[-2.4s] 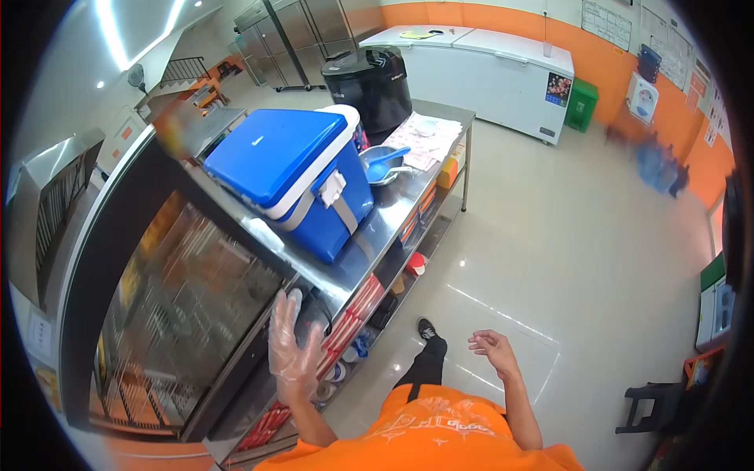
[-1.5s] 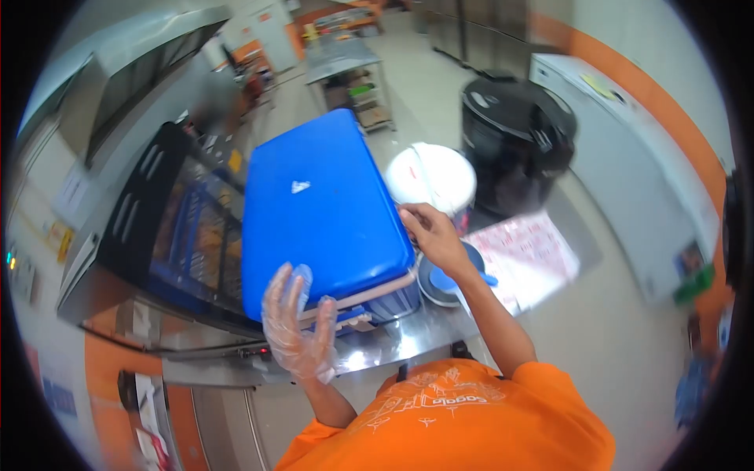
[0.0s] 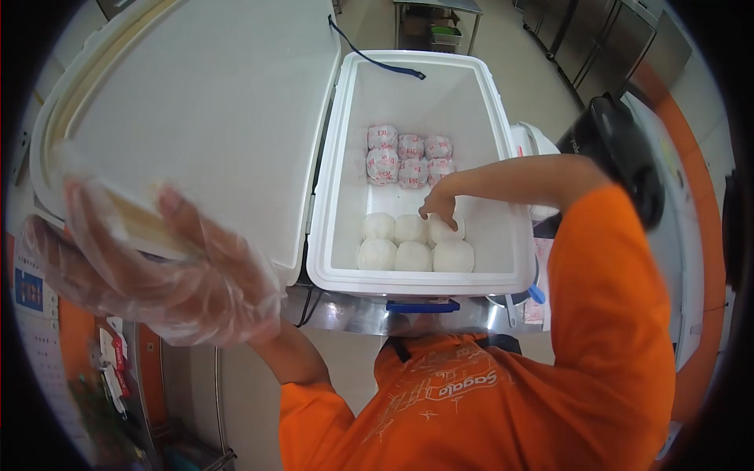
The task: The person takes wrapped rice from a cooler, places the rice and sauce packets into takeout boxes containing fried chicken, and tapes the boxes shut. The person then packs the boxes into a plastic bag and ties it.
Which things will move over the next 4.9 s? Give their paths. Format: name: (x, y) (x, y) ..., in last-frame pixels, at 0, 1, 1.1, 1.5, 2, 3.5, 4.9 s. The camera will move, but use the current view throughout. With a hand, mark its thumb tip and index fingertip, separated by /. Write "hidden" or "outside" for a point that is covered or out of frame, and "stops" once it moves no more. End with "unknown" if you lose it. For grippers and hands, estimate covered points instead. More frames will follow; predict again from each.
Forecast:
blue cooler lid: (194, 135) (188, 142) (185, 141) (136, 114) (114, 191) hidden hidden
white wrapped rice ball: (447, 230) (446, 228) (442, 228) hidden hidden (251, 465) (115, 383)
white wrapped rice ball: (452, 257) (452, 257) (451, 256) (478, 231) (439, 200) (272, 442) (119, 356)
left hand: (178, 193)/(97, 177) (168, 214)/(120, 210) (172, 195)/(105, 187) (219, 170)/(68, 226) (241, 207)/(57, 342) (236, 470)/(240, 453) (110, 379)/(113, 383)
right hand: (455, 234)/(431, 222) (444, 277)/(430, 257) (443, 277)/(428, 258) (461, 267)/(440, 260) (436, 202)/(421, 208) (252, 449)/(251, 440) (112, 360)/(111, 357)

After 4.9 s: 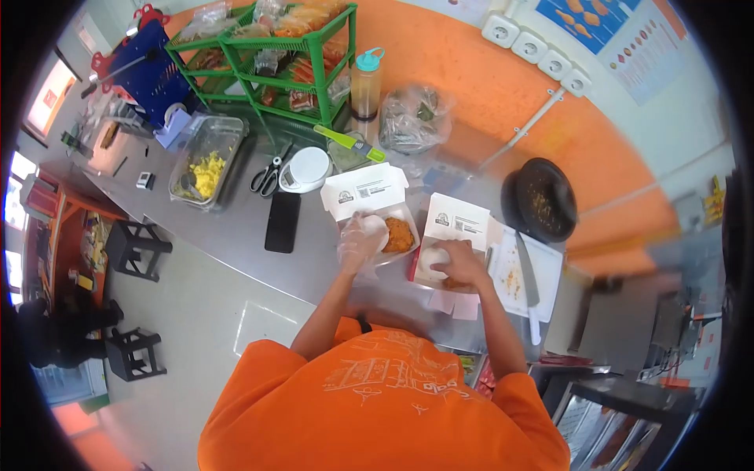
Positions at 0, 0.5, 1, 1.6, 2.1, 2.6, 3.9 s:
green sauce packet: hidden hidden hidden hidden hidden (402, 206) (429, 260)
left hand: (385, 230)/(370, 216) (380, 253)/(359, 222) (378, 257)/(361, 222) (370, 256)/(364, 220) (374, 254)/(369, 225) (395, 220)/(396, 207) (357, 245)/(347, 246)
right hand: (433, 269)/(434, 248) (448, 246)/(449, 236) (422, 112)/(416, 100) (423, 123)/(419, 119) (451, 93)/(453, 94) (417, 204)/(419, 200) (429, 260)/(430, 255)

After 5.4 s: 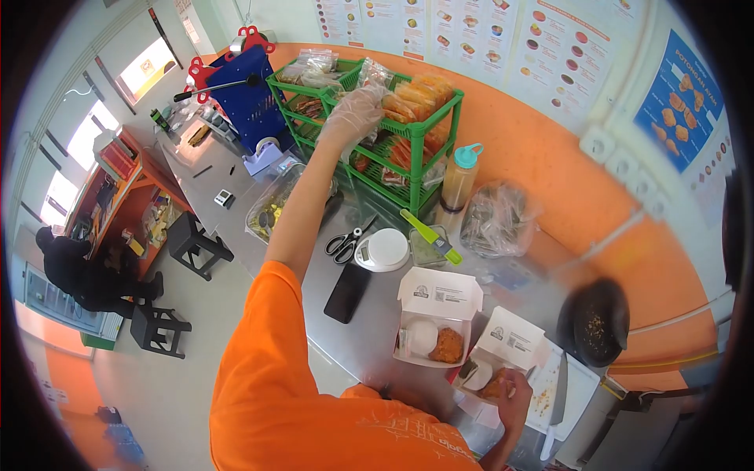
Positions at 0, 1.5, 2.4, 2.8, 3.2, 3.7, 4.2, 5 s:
pink takeout box with chicken: (496, 367) (496, 367) (496, 367) (496, 367) (496, 367) (496, 367) (496, 367) (487, 385)
orange-red sauce packet: hidden (447, 382) (411, 334) (408, 336) (408, 335) (399, 331) (388, 326) (388, 326)
orange-red sauce packet: hidden (454, 389) (471, 367) (473, 367) (467, 366) (461, 380) stops
left hand: (380, 104)/(379, 97) (438, 375)/(444, 375) (412, 342)/(404, 339) (412, 340)/(400, 341) (416, 342)/(408, 324) (393, 348)/(389, 328) (476, 360)/(471, 334) (459, 380)/(479, 364)
right hand: (504, 380)/(507, 373) (456, 399)/(457, 395) (473, 380)/(475, 377) (474, 378)/(475, 379) (464, 374)/(466, 377) (525, 382)/(532, 377) (536, 346)/(541, 339) (514, 416)/(517, 401)

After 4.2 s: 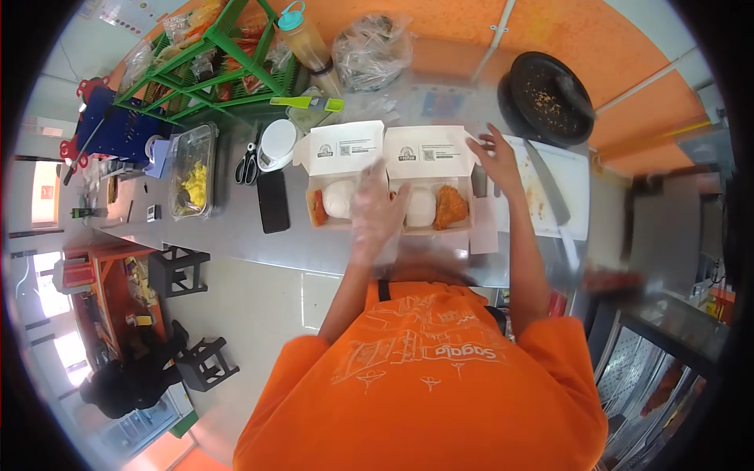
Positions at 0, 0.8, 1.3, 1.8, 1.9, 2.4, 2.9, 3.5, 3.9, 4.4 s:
pink takeout box with chicken: (431, 194) (461, 204) (458, 204) (463, 205) (464, 212) (451, 219) (434, 231) (431, 242) stops
left hand: (404, 184)/(379, 160) (405, 216)/(412, 187) (411, 214)/(415, 187) (413, 193)/(419, 178) (407, 210)/(413, 193) (401, 221)/(403, 209) (387, 235)/(388, 225) (393, 246)/(387, 237) (404, 255)/(386, 233) (411, 270)/(414, 233)
right hand: (475, 140)/(479, 132) (502, 229)/(493, 210) (497, 227)/(490, 207) (509, 187)/(504, 178) (507, 194)/(500, 184) (495, 203)/(487, 196) (470, 210)/(468, 205) (469, 234)/(465, 222) (461, 243)/(465, 212) (458, 263)/(438, 250)

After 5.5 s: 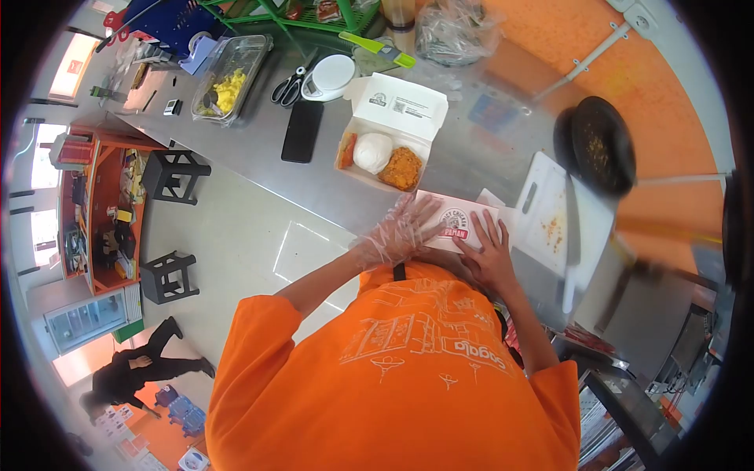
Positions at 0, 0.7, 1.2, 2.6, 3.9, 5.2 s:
cream takeout box with chicken: (385, 147) (387, 147) (369, 156) (364, 158) stops
left hand: (429, 252)/(445, 221) (352, 102)/(347, 83) (318, 147)/(331, 124) (328, 150)/(326, 139) (344, 180)/(355, 141) (357, 165)/(362, 162)
right hand: (464, 258)/(454, 239) (452, 121)/(468, 105) (426, 176)/(409, 151) (395, 149)/(400, 147) (387, 186)/(371, 158) (366, 158)/(366, 143)

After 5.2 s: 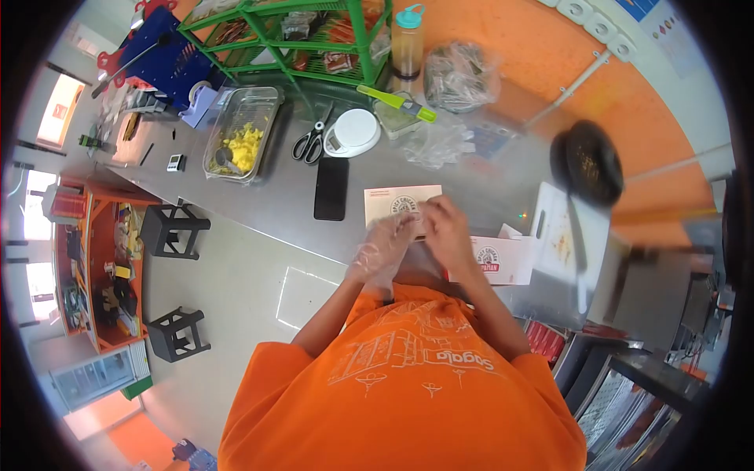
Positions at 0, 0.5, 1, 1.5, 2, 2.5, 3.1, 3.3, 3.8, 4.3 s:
cream takeout box with chicken: (402, 207) (402, 207) (402, 207) (407, 208) (421, 218) (411, 214) (428, 228) (427, 226) (416, 221) (410, 237)
sliding glass warmer door: hidden hidden hidden hidden outside outside outside outside (625, 441) (627, 424)
left hand: (412, 225)/(412, 220) (431, 241)/(428, 230) (358, 258)/(350, 230) (409, 237)/(421, 197) (414, 247)/(431, 202) (402, 246)/(420, 202) (430, 249)/(447, 212) (427, 248)/(444, 212) (410, 246)/(429, 207) (400, 266)/(425, 222)
right hand: (421, 218)/(419, 205) (432, 222)/(427, 216) (419, 117)/(413, 119) (483, 285)/(484, 232) (485, 294)/(486, 262) (621, 346)/(634, 353) (583, 470)/outside (601, 449)/(600, 458) (634, 394)/(641, 408) (572, 322)/(606, 293)

